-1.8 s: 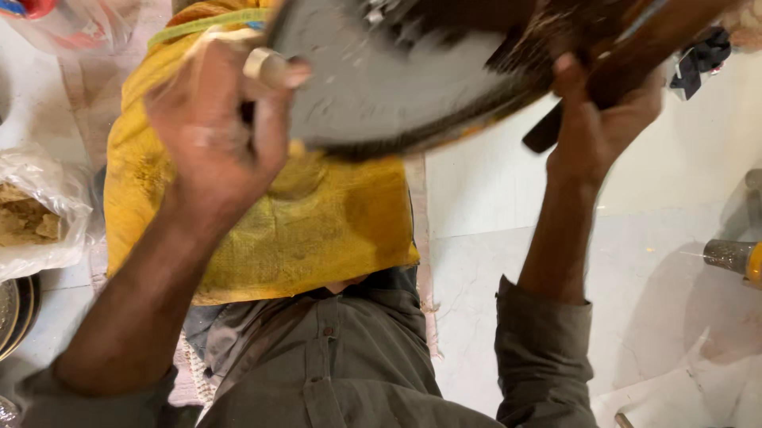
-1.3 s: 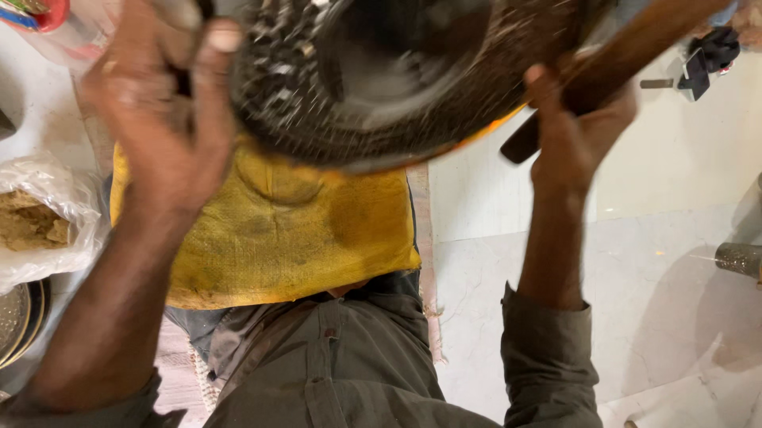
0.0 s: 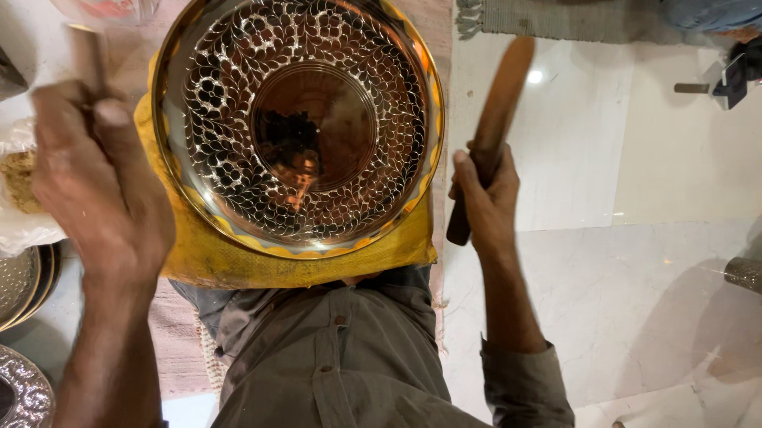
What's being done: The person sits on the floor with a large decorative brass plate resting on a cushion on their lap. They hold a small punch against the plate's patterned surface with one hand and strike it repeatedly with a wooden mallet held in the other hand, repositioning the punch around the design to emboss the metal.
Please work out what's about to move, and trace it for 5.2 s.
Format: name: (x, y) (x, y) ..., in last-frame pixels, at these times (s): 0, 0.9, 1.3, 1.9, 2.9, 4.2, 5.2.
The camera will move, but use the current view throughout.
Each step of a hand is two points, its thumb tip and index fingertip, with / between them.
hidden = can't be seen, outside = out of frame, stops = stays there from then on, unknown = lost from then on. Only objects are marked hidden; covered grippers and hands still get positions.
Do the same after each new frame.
flat wooden mallet: (491, 137) (477, 169) (445, 161) (443, 170) (477, 175) (547, 177) (428, 155)
small metal punch: (90, 74) (378, 171) (372, 168) (383, 176) (388, 181) (392, 187) (378, 175)
left hand: (111, 87)/(116, 98) (360, 203)/(385, 156) (363, 198)/(377, 150) (365, 205)/(397, 163) (369, 208)/(396, 167) (361, 199)/(405, 172) (366, 195)/(396, 155)
right hand: (457, 150)/(466, 144) (469, 236)/(497, 185) (469, 220)/(478, 170) (467, 230)/(474, 181) (469, 224)/(488, 176) (471, 230)/(512, 190) (460, 203)/(456, 158)

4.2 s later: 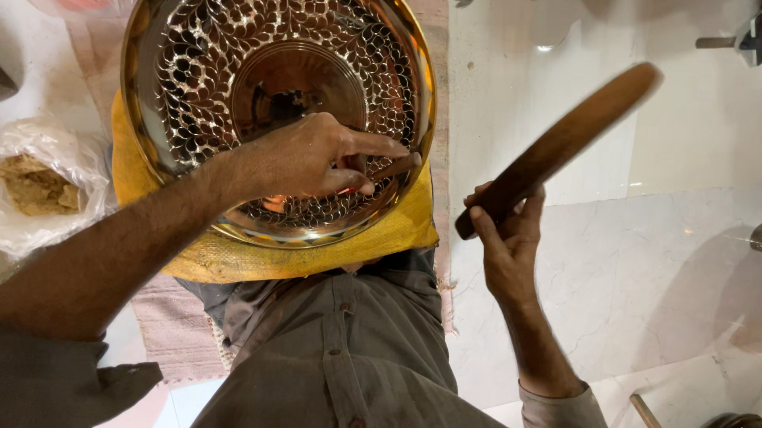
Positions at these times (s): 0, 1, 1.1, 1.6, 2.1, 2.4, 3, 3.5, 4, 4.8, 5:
flat wooden mallet: (557, 149) (430, 133) (460, 124) (473, 147) (444, 146) (445, 132) (425, 128) (490, 123) (561, 105) (417, 45) (361, 94)
small metal punch: (394, 169) (379, 157) (381, 157) (383, 160) (384, 161) (357, 148) (362, 154) (369, 155) (375, 156) (321, 136) (322, 138)
left hand: (363, 183)/(408, 152) (368, 179)/(397, 135) (369, 183)/(389, 137) (368, 187)/(399, 136) (359, 188)/(391, 145) (356, 180)/(372, 127) (353, 181)/(372, 128) (360, 185)/(381, 132) (356, 186)/(386, 140) (331, 169)/(319, 119) (329, 165)/(322, 122)
right hand: (479, 209)/(520, 165) (466, 181)/(460, 135) (470, 177)/(486, 124) (464, 187)/(489, 134) (464, 201)/(472, 153) (466, 193)/(477, 141) (470, 174)/(461, 123) (475, 180)/(499, 124) (488, 179)/(525, 129) (436, 125)/(436, 52) (441, 112)/(406, 73)

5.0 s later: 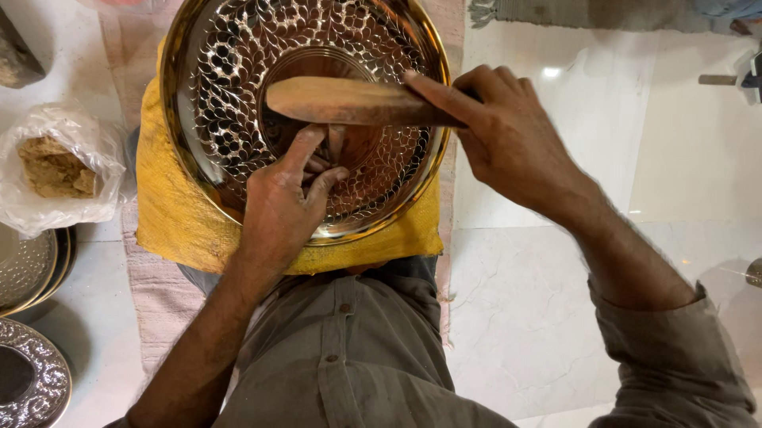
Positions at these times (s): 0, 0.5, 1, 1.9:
flat wooden mallet: (375, 103) (385, 107) (382, 101) (473, 81)
right hand: (451, 126)/(421, 87) (454, 127)/(425, 86) (453, 136)/(427, 88) (457, 142)/(481, 78)

